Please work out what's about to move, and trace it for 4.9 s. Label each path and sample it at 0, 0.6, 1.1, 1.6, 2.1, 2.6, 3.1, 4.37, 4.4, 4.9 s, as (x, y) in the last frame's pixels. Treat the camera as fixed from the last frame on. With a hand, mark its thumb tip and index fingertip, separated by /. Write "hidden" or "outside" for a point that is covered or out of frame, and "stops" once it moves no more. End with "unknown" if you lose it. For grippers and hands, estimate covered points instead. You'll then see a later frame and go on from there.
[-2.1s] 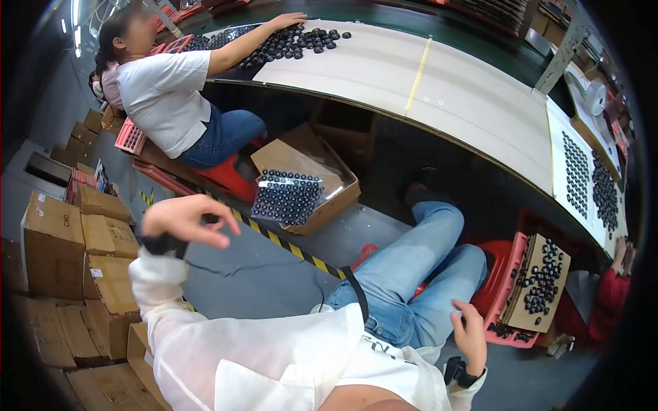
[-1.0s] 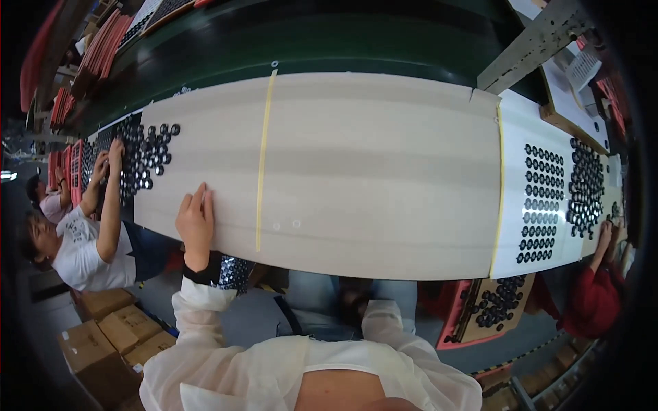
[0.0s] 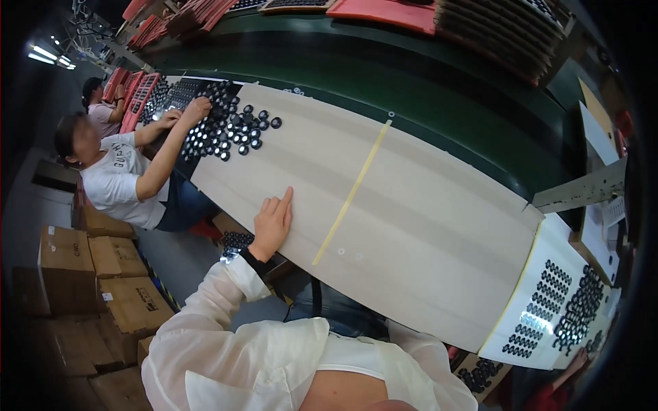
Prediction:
clear sheet of round black stickers: (539, 308) (539, 308) (539, 312) (447, 283) (373, 209) (355, 215) (372, 225) stops
bunch of round black caps: (579, 308) (579, 308) (579, 308) (579, 308) (579, 308) (580, 315) (567, 308) (556, 299) stops
round black cap with silver centre: hidden hidden (369, 337) hidden hidden hidden (455, 269) stops
left hand: (290, 203)/(292, 184) (287, 262)/(297, 260) (384, 346)/(392, 342) (411, 298)/(408, 295) (326, 230)/(322, 230) (307, 241)/(301, 233) (449, 271)/(459, 258) (456, 358)/(481, 326) stops
right hand: (334, 251)/(332, 236) (391, 368)/(403, 349) (493, 337)/(515, 334) (407, 334)/(406, 326) (570, 323)/(581, 314) (571, 312)/(583, 308) (564, 293)/(574, 282) (589, 292)/(595, 287) (597, 289)/(601, 287) (580, 284)/(588, 278)

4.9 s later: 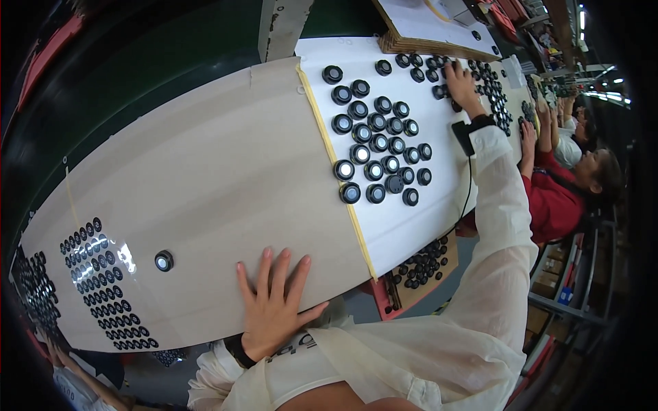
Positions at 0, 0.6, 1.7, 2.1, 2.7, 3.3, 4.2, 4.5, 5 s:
bunch of round black caps: (378, 139) (378, 139) (380, 142) (384, 126) (361, 147) (330, 160) (377, 149) (376, 132) (332, 185)
round black cap: hidden hidden hidden hidden hidden hidden (217, 169) (134, 255) (139, 249)
left hand: (324, 304)/(304, 260) (323, 304)/(304, 261) (321, 297)/(305, 254) (325, 300)/(308, 258) (303, 289)/(284, 255) (302, 292)/(282, 260) (300, 296)/(282, 262) (213, 274)/(170, 244) (183, 263)/(146, 237)
right hand: (438, 73)/(446, 60) (469, 67)/(479, 62) (409, 98)/(409, 74) (397, 51)/(414, 46) (326, 33)/(321, 13) (295, 15)/(281, 1) (328, 65)/(333, 35) (308, 96)/(312, 60) (218, 175)/(199, 126)

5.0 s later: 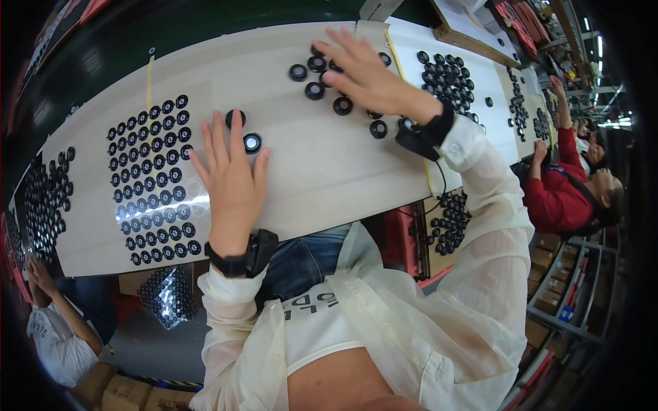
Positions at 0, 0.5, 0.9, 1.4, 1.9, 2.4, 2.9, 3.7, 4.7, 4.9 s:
bunch of round black caps: (427, 84) (419, 100) (370, 88) (370, 87) (358, 92) (302, 93) (302, 88) (307, 86) (294, 99) (290, 98)
left hand: (267, 153)/(243, 114) (362, 208)/(361, 156) (378, 200)/(381, 154) (404, 211)/(415, 172) (380, 194)/(377, 148) (317, 204)/(289, 156) (317, 208)/(306, 166) (323, 208)/(313, 172) (341, 207)/(344, 169) (340, 208)/(338, 169)
right hand: (331, 77)/(320, 42) (433, 79)/(439, 59) (387, 74)/(386, 46) (451, 148)/(455, 119) (383, 138)/(384, 100) (315, 130)/(307, 81) (475, 95)/(480, 86) (407, 40)/(402, 21) (306, 28)/(299, 9) (296, 42)/(285, 20)

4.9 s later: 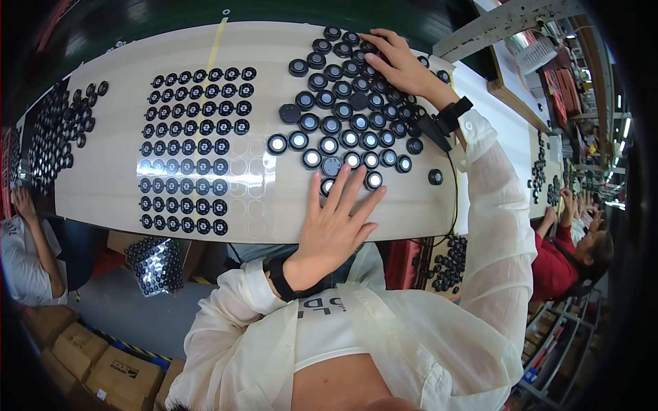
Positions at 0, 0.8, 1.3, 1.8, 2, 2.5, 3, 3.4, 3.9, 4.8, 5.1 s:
clear sheet of round black stickers: (195, 149) (195, 149) (195, 149) (187, 152) (184, 156) (185, 159) (189, 123) (92, 54) outside (322, 219) (359, 174)
bunch of round black caps: (355, 108) (332, 112) (346, 107) (354, 108) (346, 108) (355, 118) stops
left hand: (372, 224)/(382, 188) (363, 226)/(362, 177) (301, 250)/(293, 195) (235, 235)/(223, 194) (229, 230)/(223, 195) (226, 232)/(224, 199) (134, 184)/(143, 168) unknown
right hand: (368, 55)/(363, 31) (283, 75)/(263, 47) (436, 78)/(428, 58) (410, 64)/(406, 41) (388, 70)/(386, 45) (415, 174)/(426, 136) (387, 167)/(411, 130) (431, 190)/(447, 130) (399, 46)/(349, 40) (501, 82)/(403, 57) (415, 89)/(394, 96)

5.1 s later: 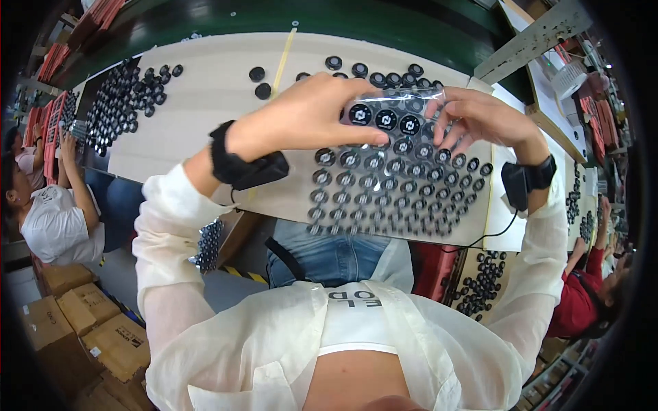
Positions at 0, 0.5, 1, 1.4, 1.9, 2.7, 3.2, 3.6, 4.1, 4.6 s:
clear sheet of round black stickers: (396, 170) (383, 164) (378, 158) (375, 163) (368, 160) stops
round black cap: (257, 74) (257, 74) (257, 74) (257, 74) (257, 74) (298, 60) (383, 116) (386, 119) (386, 122) (385, 126)
round black logo sticker: hidden hidden hidden hidden (395, 135) (419, 123) (398, 119) (394, 123) (391, 125) (389, 129)
left hand: (380, 147)/(375, 98) (375, 151)/(388, 111) (380, 149)/(383, 107) (381, 150)/(381, 110) (379, 143)/(384, 104) (304, 71)/(305, 55) (383, 139)/(392, 110) (380, 141)/(386, 105) (379, 142)/(389, 108) (378, 144)/(389, 114)
right hand: (446, 106)/(431, 113) (402, 127)/(399, 117) (391, 123)/(394, 119) (394, 123)/(400, 120) (397, 138)/(401, 131) (426, 126)/(430, 110) (404, 121)/(407, 108) (403, 127)/(404, 115) (400, 129)/(399, 116) (396, 134)/(396, 122)

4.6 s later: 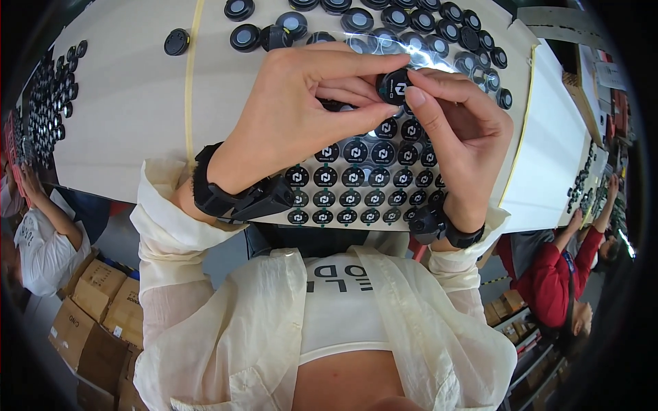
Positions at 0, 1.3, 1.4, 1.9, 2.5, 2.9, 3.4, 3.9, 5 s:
round black cap: (177, 42) (178, 45) (193, 53) (231, 52) (288, 55) (331, 63) (360, 68) (326, 72) (367, 86)
round black logo sticker: hidden hidden hidden hidden (382, 78) (449, 111) (396, 76) (389, 86) (376, 87)
left hand: (379, 110)/(401, 59) (183, 50)/(192, 26) (206, 61)/(218, 33) (312, 73)/(357, 47) (323, 76)/(374, 54) (336, 70)/(367, 21) (356, 102)/(373, 39) (336, 99)/(354, 44) (352, 106)/(358, 52)
right hand: (412, 98)/(414, 78) (412, 91)/(413, 70) (399, 98)/(397, 75) (379, 57)/(376, 41) (394, 67)/(397, 59) (456, 113)/(466, 102) (411, 85)/(415, 59) (404, 93)/(408, 67) (395, 95)/(397, 72)

